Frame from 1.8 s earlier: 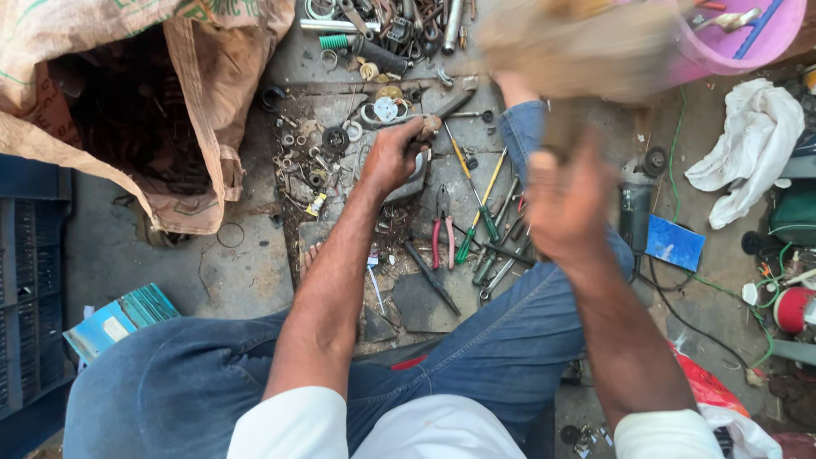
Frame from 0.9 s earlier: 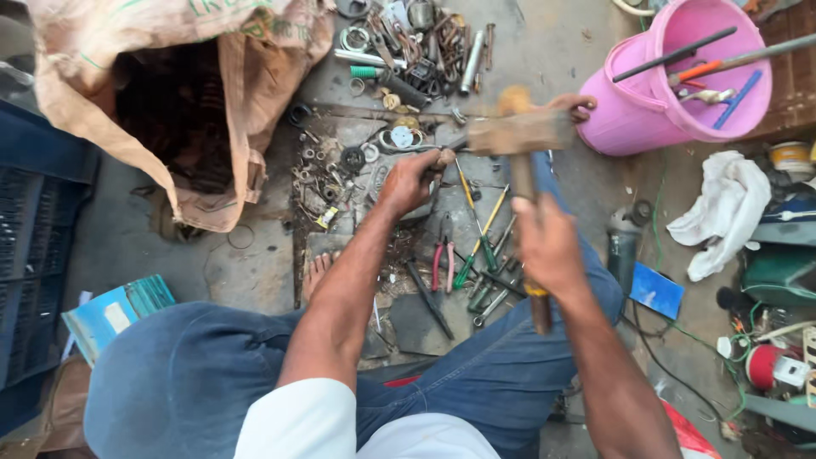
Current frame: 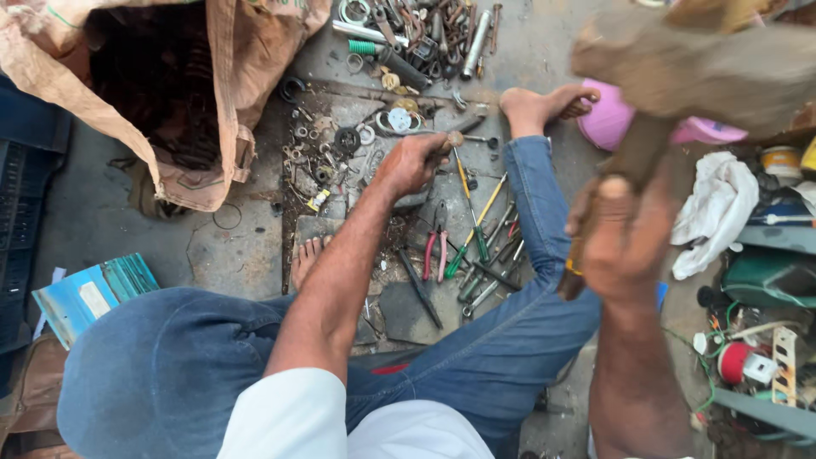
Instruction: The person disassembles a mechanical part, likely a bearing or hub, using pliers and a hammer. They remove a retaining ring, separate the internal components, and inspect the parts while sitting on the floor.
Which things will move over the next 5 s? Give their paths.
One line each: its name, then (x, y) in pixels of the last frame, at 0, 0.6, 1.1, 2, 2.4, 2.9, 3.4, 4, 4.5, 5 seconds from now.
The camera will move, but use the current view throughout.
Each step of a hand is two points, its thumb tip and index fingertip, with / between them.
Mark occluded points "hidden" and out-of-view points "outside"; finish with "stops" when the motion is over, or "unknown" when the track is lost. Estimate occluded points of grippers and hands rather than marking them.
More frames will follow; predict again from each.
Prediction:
wooden-handled sledge hammer: (644, 147) (681, 183) (737, 194) (514, 183) (484, 241) (464, 246) (477, 248) (471, 249) (444, 263) (444, 263)
rusty steel punch: (442, 149) (450, 163) (447, 152) (440, 159) (389, 107) (383, 170) (378, 167) (393, 132) (411, 140) (372, 147)
round flanged metal hub: hidden hidden hidden hidden (412, 165) (415, 165) (413, 172) (409, 106) (406, 117) (371, 118)
left hand: (446, 158)/(446, 146) (443, 168)/(451, 149) (432, 165)/(448, 150) (445, 155)/(458, 144) (386, 90)/(389, 89) (415, 191)/(399, 138) (411, 180)/(397, 154) (387, 93)/(402, 100) (366, 69)/(429, 103) (334, 76)/(380, 103)
right hand: (599, 192)/(591, 183) (591, 205)/(587, 197) (684, 214)/(661, 208) (499, 202)/(516, 199) (464, 242)/(459, 253) (437, 255)/(436, 262) (434, 254)/(433, 259) (427, 252)/(428, 259) (413, 276)/(429, 280) (413, 200)/(401, 184)

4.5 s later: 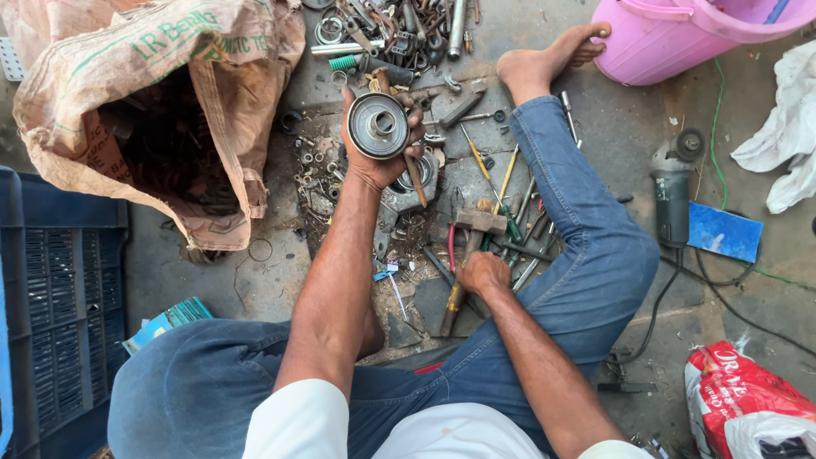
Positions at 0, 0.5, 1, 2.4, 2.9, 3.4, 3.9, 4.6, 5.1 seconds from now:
rusty steel punch: (400, 143) (373, 159) (370, 137) (318, 183) (306, 179) (317, 174) (327, 170) (337, 166) (321, 163)
round flanged metal hub: (379, 125) (356, 134) (359, 117) (293, 180) (299, 171) (337, 188) (327, 198) (332, 225) (343, 179)
steel bearing ring: (413, 171) (409, 170) (428, 194) (398, 232) (394, 237) hidden hidden hidden hidden
left hand: (338, 90)/(405, 102) (317, 105)/(369, 115) (326, 81)/(372, 91) (259, 119)/(344, 120) (288, 121)/(319, 119) (340, 150)/(333, 113) (322, 166)/(361, 130) (308, 256)/(380, 177) (314, 146)/(355, 110)
right hand: (455, 269)/(474, 269) (434, 196)/(418, 183) (447, 188)/(441, 186) (388, 229)/(386, 219) (384, 235)/(386, 221) (352, 211)/(367, 163) (350, 220)/(362, 181) (342, 252)/(363, 241) (359, 206)/(379, 166)

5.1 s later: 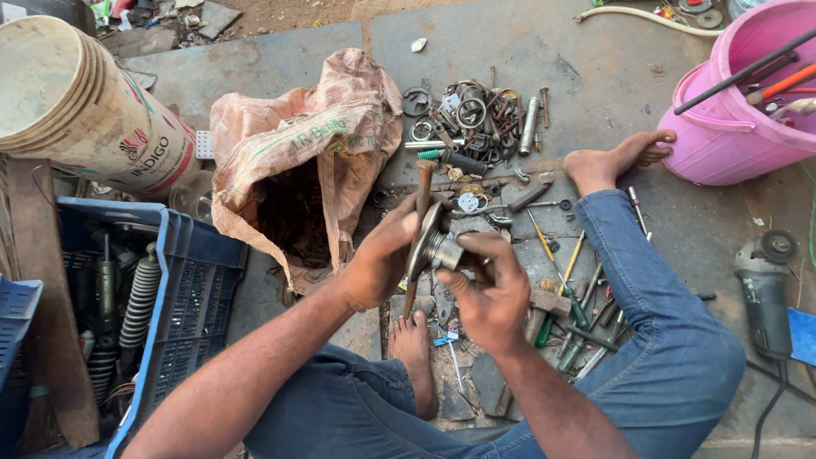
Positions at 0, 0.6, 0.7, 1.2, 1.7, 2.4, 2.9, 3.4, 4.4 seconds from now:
rusty steel punch: (417, 236) (406, 239) (410, 234) (416, 220) (415, 225) (436, 239) (446, 248) (441, 254) (405, 226)
round flanged metal hub: (432, 245) (458, 233) (459, 234) (457, 230) (459, 232) (459, 246) (465, 252) stops
left hand: (415, 222)/(446, 201) (438, 221)/(445, 213) (443, 226)/(447, 216) (437, 224)/(446, 208) (451, 247)/(442, 201) (462, 265)/(443, 233) (468, 275)/(447, 244) (469, 283)/(459, 238) (441, 233)/(433, 218)
right hand: (440, 272)/(460, 243) (472, 245)/(463, 230) (473, 243)/(464, 230) (486, 247)/(475, 234) (489, 242)/(469, 243) (489, 261)/(478, 244) (500, 268)/(481, 254) (509, 264)/(485, 245) (508, 263)/(491, 244)

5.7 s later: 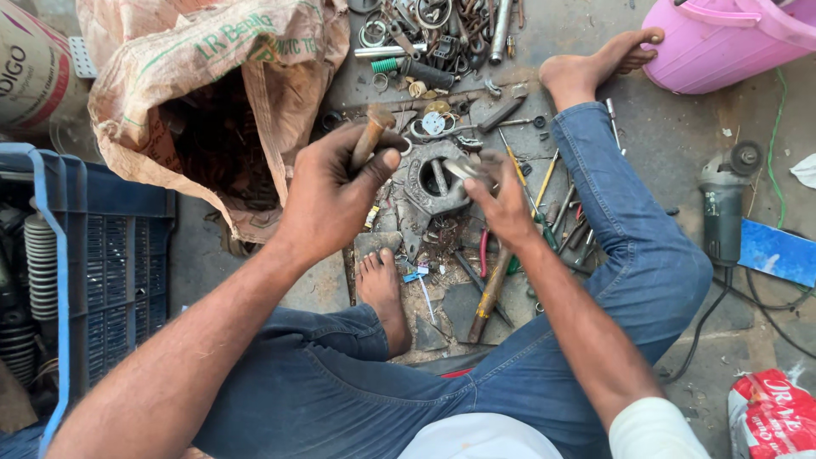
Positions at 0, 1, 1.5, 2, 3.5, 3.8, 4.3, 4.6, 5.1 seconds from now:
wooden-handled sledge hammer: (500, 270) (500, 270) (500, 270) (500, 270) (512, 258) (510, 257) (505, 247) (523, 241) (579, 232)
rusty steel punch: (361, 150) (370, 143) (373, 147) (377, 143) (451, 138) (449, 139) (447, 141) (455, 151) (468, 183)
round flanged metal hub: (468, 173) (448, 169) (446, 163) (448, 160) (455, 170) stops
left hand: (398, 158)/(394, 147) (409, 156)/(403, 142) (411, 160)/(405, 147) (413, 160)/(408, 149) (459, 126)/(451, 125) (458, 130)/(450, 129) (460, 138)/(451, 139) (469, 149)/(459, 149) (480, 185)/(482, 167)
right hand: (465, 184)/(479, 151) (436, 191)/(468, 152) (431, 190)/(470, 155) (426, 177)/(469, 156) (492, 229)/(507, 211) (495, 230)/(512, 220) (487, 250)/(489, 255) (508, 245)/(506, 246) (554, 262)/(555, 248)

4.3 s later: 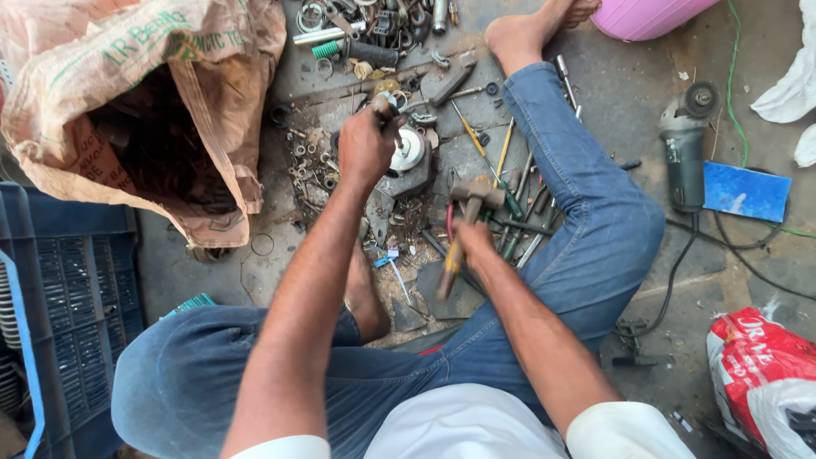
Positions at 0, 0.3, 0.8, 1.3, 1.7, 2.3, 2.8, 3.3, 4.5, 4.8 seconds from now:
wooden-handled sledge hammer: (468, 221) (476, 218) (465, 228) (452, 225) (459, 239) (471, 211) (475, 205) (471, 203) (469, 225) (469, 225)
rusty steel punch: (389, 121) (398, 130) (415, 163) (421, 162) (429, 164) (367, 132) (360, 138) (356, 136) (362, 134) (371, 135)
left hand: (402, 116)/(393, 118) (412, 127)/(402, 128) (428, 164)/(428, 145) (423, 169)/(430, 145) (432, 173)/(447, 154) (370, 123)/(365, 118) (364, 136)/(359, 133) (354, 137)/(347, 133) (369, 138)/(364, 136) (379, 134)/(375, 133)
right hand: (452, 225)/(454, 230) (468, 220)/(467, 221) (493, 241)/(496, 226) (485, 230)/(494, 219) (481, 239)/(499, 229) (487, 219)/(481, 230) (477, 213)/(469, 226) (459, 212)/(460, 221) (414, 153)/(438, 148) (420, 154)/(439, 149)

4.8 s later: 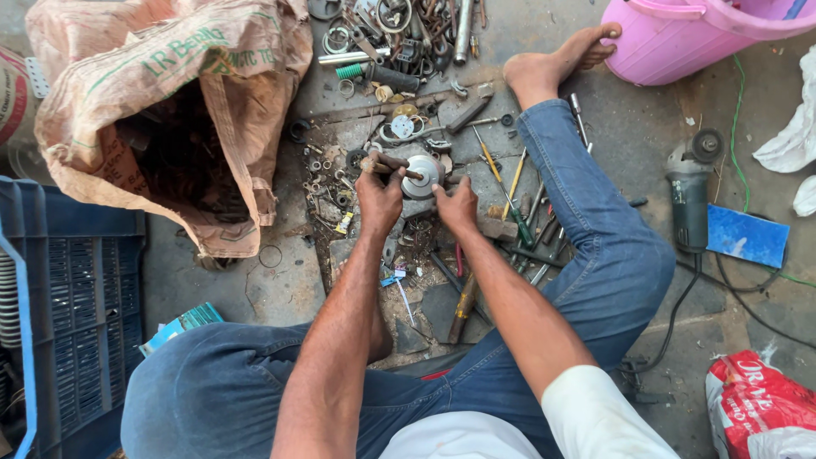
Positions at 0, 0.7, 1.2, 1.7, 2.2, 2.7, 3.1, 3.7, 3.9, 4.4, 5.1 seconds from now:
wooden-handled sledge hammer: (482, 258) (485, 247) (516, 207) (494, 205) (510, 187) (694, 163) (490, 197) (503, 238) (491, 246) (479, 242) (474, 275)
rusty steel punch: (395, 168) (409, 164) (437, 168) (441, 174) (453, 169) (442, 165) (415, 148) (388, 208) (397, 206) (385, 163) (360, 243)
round flanged metal hub: (420, 176) (425, 180) (425, 180) (425, 180) (425, 180) (425, 180) (425, 180) (428, 185) (427, 187) (401, 156) (364, 201)
left hand: (403, 168)/(400, 167) (424, 164)/(419, 161) (443, 173)/(443, 161) (443, 181)/(448, 155) (447, 186)/(460, 156) (447, 172)/(448, 160) (424, 150)/(427, 145) (425, 199)/(402, 169) (426, 212)/(409, 163) (418, 168)/(393, 163) (336, 186)/(366, 194)
right hand: (435, 187)/(454, 182) (470, 258)/(476, 262) (499, 248)/(510, 234) (495, 233)/(509, 224) (525, 223)/(534, 214) (629, 227)/(605, 196) (498, 216)/(495, 223) (484, 251)/(488, 255) (476, 257)/(479, 261) (465, 256)/(471, 260) (439, 226)/(457, 197)

